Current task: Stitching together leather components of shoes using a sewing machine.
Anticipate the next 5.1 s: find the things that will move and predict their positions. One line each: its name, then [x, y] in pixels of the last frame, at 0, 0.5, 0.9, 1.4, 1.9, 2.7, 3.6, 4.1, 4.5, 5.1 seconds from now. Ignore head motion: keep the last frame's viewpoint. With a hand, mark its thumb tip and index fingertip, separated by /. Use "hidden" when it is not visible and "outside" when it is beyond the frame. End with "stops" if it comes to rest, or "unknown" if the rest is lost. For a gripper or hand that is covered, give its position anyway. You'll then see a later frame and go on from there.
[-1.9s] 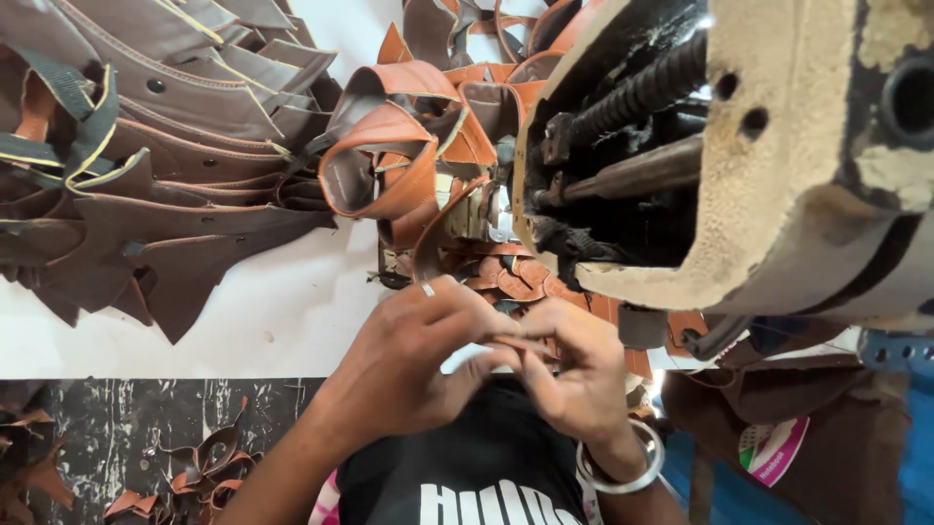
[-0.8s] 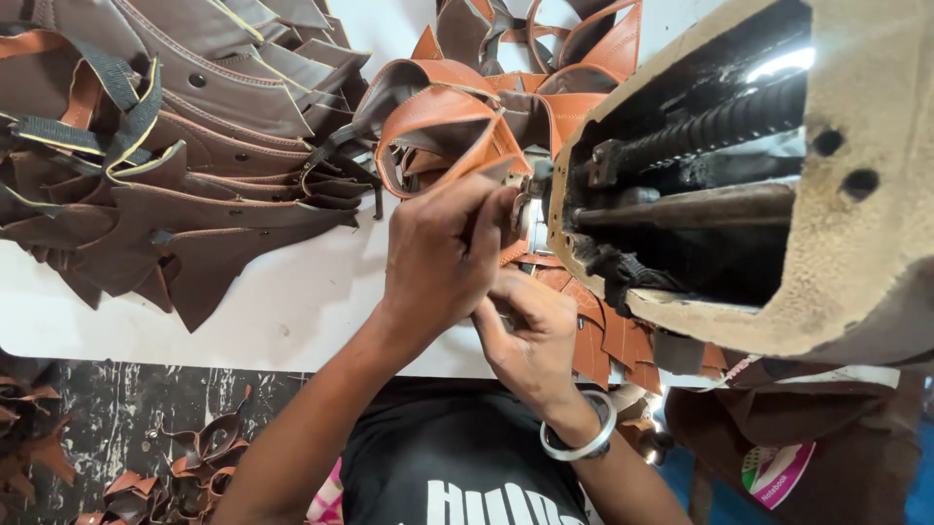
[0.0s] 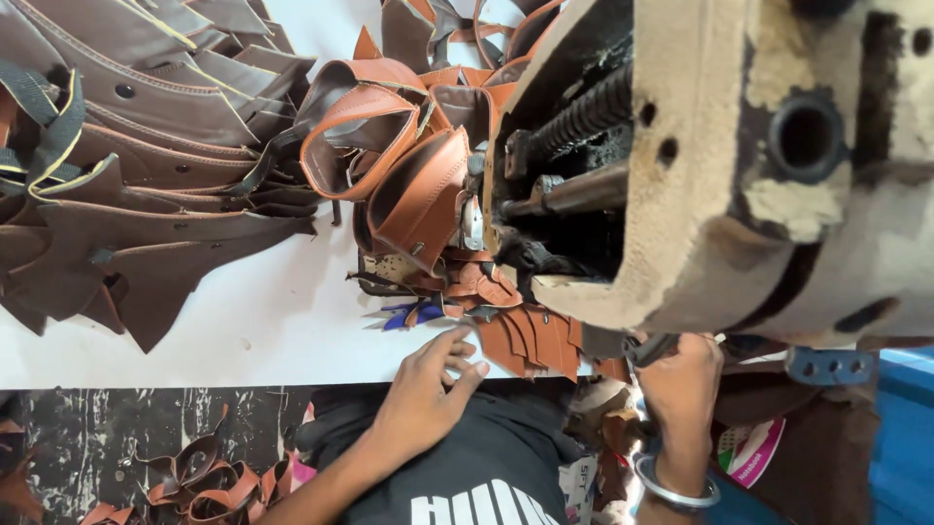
stack of tan leather uppers: [525, 332] [588, 352] [606, 356] [593, 367] [637, 365] [651, 370] [617, 369] [597, 366] [596, 372] [607, 356]
left hand: [481, 369]/[467, 331] [547, 367]/[505, 326] [548, 317]/[540, 296] [563, 325]/[554, 305] [595, 387]/[598, 342] [528, 362]/[489, 302] [566, 346]/[577, 317] [548, 348]/[557, 300] [556, 331]/[563, 295] [538, 334]/[546, 288]
right hand: [641, 337]/[650, 344] [610, 321]/[629, 299] [596, 331]/[609, 309] [592, 340]/[598, 331] [576, 368]/[580, 324] [615, 355]/[640, 321] [621, 366]/[615, 335] [618, 361]/[617, 333] [641, 397]/[642, 368] [609, 335]/[612, 310]

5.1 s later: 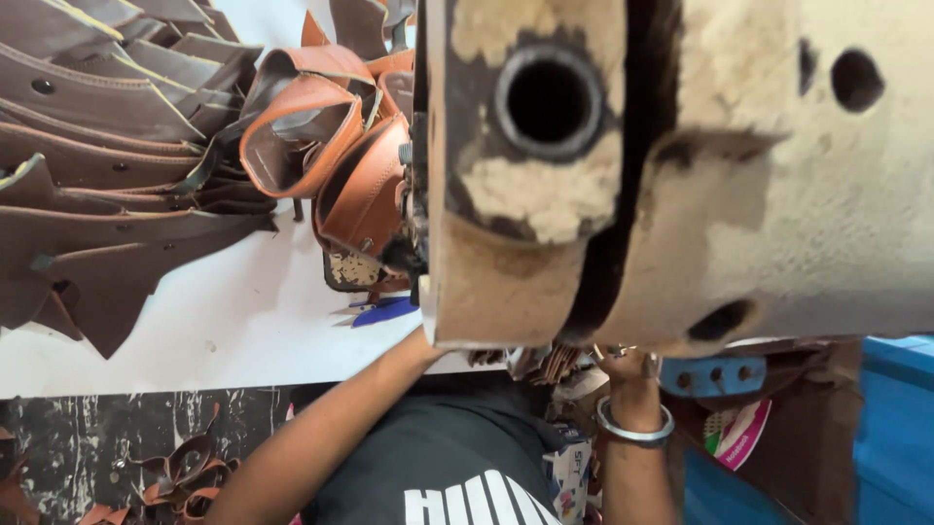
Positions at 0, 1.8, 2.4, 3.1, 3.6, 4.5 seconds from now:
stack of tan leather uppers: [543, 363] hidden [575, 335] [503, 360] [517, 355] [474, 331]
left hand: [509, 333]/[515, 285] [530, 324]/[542, 278] [563, 305]/[565, 261] [440, 346]/[445, 293] [468, 360]/[460, 328] [358, 305]/[362, 299]
right hand: [591, 328]/[593, 302] [602, 316]/[624, 278] [610, 305]/[620, 298] [498, 359]/[536, 335] [541, 347]/[556, 339] [398, 344]/[421, 294]

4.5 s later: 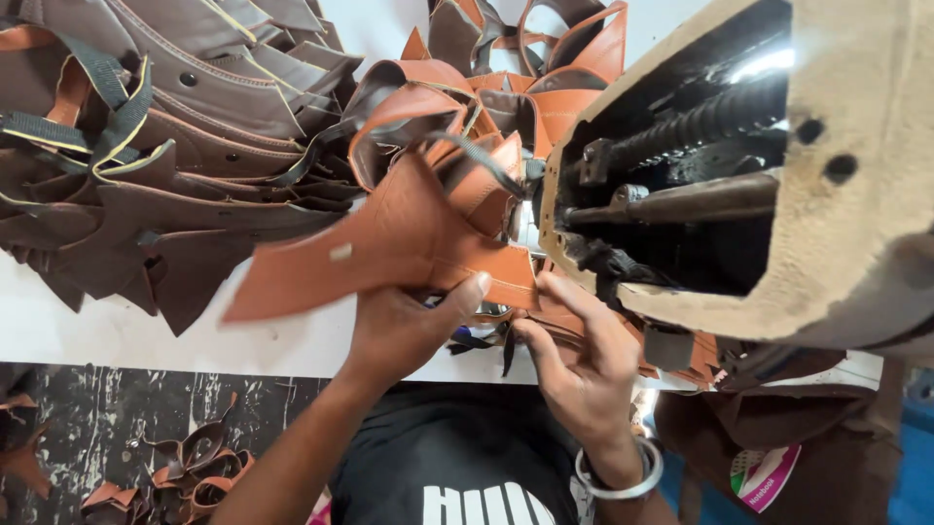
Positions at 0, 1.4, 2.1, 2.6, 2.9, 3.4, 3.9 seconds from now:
tan leather sandal upper: [485, 187] [485, 187] [485, 187] [485, 187] [485, 187] [463, 200] [476, 153]
tan leather sandal upper: [401, 241] [381, 144] [435, 276] [463, 247] [482, 271] [510, 291] [495, 273]
bunch of looped stitched leather uppers: [467, 90] [467, 90] [467, 90] [467, 90] [467, 90] [492, 79] [458, 29]
left hand: [478, 287]/[477, 282] [485, 199]/[483, 212] [516, 322]/[548, 327] [508, 352]/[505, 331] [422, 265]/[408, 242] [449, 195]/[455, 144] [437, 133]/[428, 41]
right hand: [514, 327]/[552, 282] [460, 324]/[459, 305] [438, 376]/[433, 341] [518, 331]/[516, 324] [565, 324]/[549, 313] [640, 340]/[608, 345] [596, 357]/[569, 337]

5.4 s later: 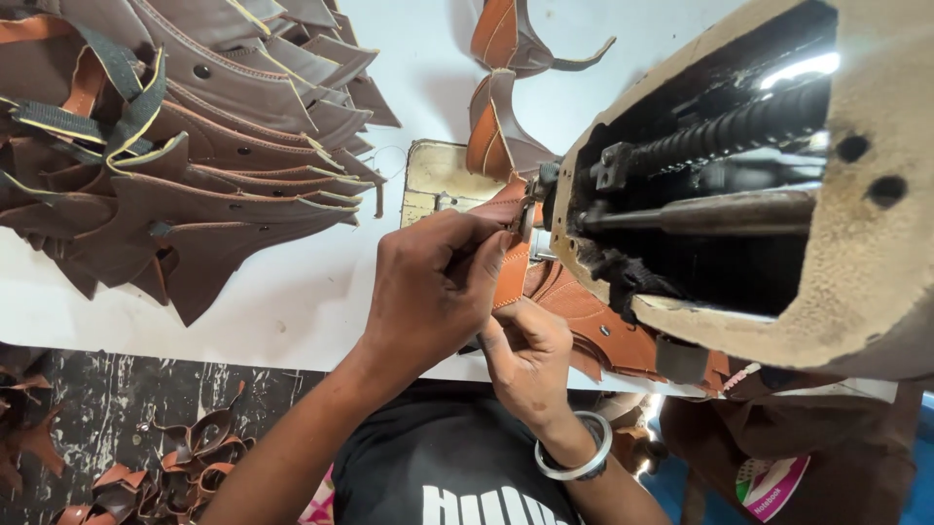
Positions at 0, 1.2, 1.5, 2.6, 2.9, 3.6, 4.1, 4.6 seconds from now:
tan leather sandal upper: [504, 241] [454, 188] stops
tan leather sandal upper: hidden [529, 307] [534, 401] [423, 122] [442, 67] [472, 263] [500, 265] [497, 268]
left hand: [501, 238]/[499, 233] [487, 304]/[489, 294] [528, 347]/[546, 317] [498, 190]/[506, 195] [502, 150]/[504, 177] [527, 374]/[525, 341] [497, 260]/[491, 269] [487, 232]/[473, 246]
right hand: [480, 315]/[484, 325] [549, 338]/[545, 316] [627, 399]/[637, 379] [519, 289]/[523, 266] [483, 306]/[482, 286] [511, 408]/[494, 368] [515, 297]/[514, 291] [465, 323]/[464, 331]

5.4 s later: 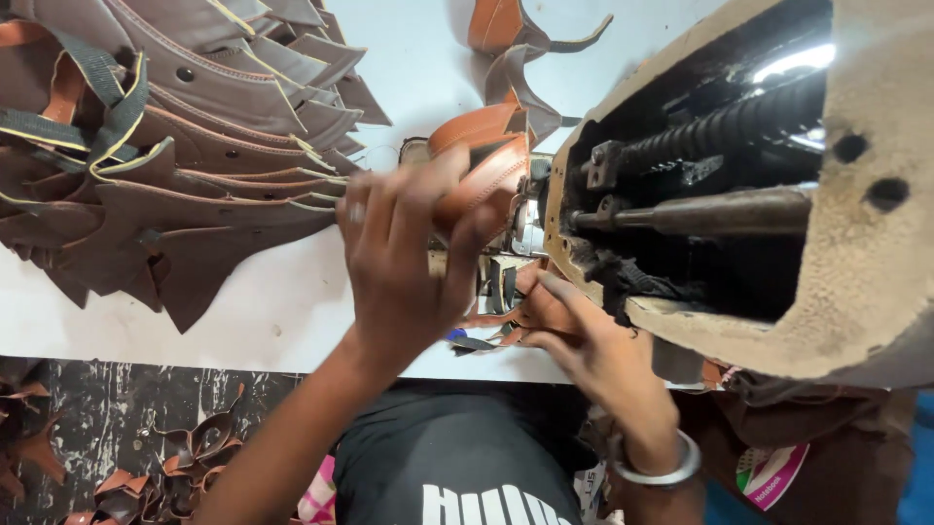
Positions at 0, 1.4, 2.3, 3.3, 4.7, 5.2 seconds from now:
tan leather sandal upper: [482, 182] [466, 122] stops
tan leather sandal upper: [543, 299] [429, 153] [383, 116] [494, 263] [502, 202] [502, 202]
left hand: [484, 212]/[458, 162] [503, 229]/[510, 222] [489, 170]/[499, 190] [491, 250]/[477, 272] [533, 344]/[521, 322] [533, 364]/[538, 349]
right hand: [527, 336]/[544, 284] [507, 310]/[519, 283] [461, 323]/[461, 302] [485, 317]/[478, 317] [566, 294]/[564, 283] [578, 315]/[584, 307]

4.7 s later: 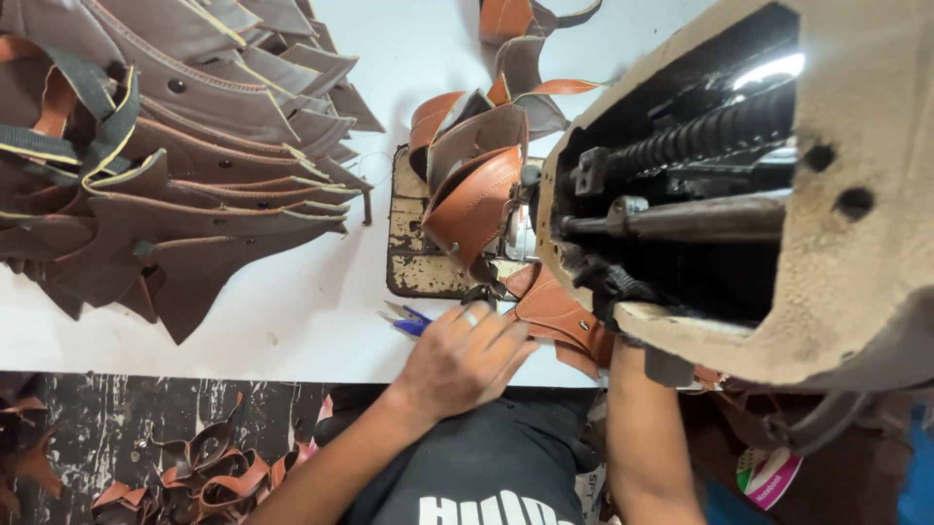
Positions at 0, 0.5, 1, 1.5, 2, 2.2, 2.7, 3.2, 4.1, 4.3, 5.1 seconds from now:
tan leather sandal upper: [543, 309] [551, 326] [441, 284] [400, 251] [410, 221] [409, 186] [426, 146] [392, 113] [479, 230] stops
left hand: [530, 349]/[517, 328] [529, 370]/[534, 355] [519, 386]/[505, 361] [478, 324]/[474, 312] [484, 288]/[479, 277] [484, 257]/[481, 251] [493, 223]/[500, 213] [486, 180]/[490, 190] [488, 298]/[487, 296] [483, 262]/[483, 259] [482, 260]/[485, 252]
right hand: [562, 299]/[560, 287] [575, 320]/[581, 311] [563, 341]/[564, 324] [570, 330]/[566, 314] [508, 341]/[528, 298] [508, 318]/[521, 289] [514, 306]/[521, 278] [453, 327]/[454, 301] [499, 326]/[498, 335] [469, 329]/[465, 316] [467, 324]/[476, 330]

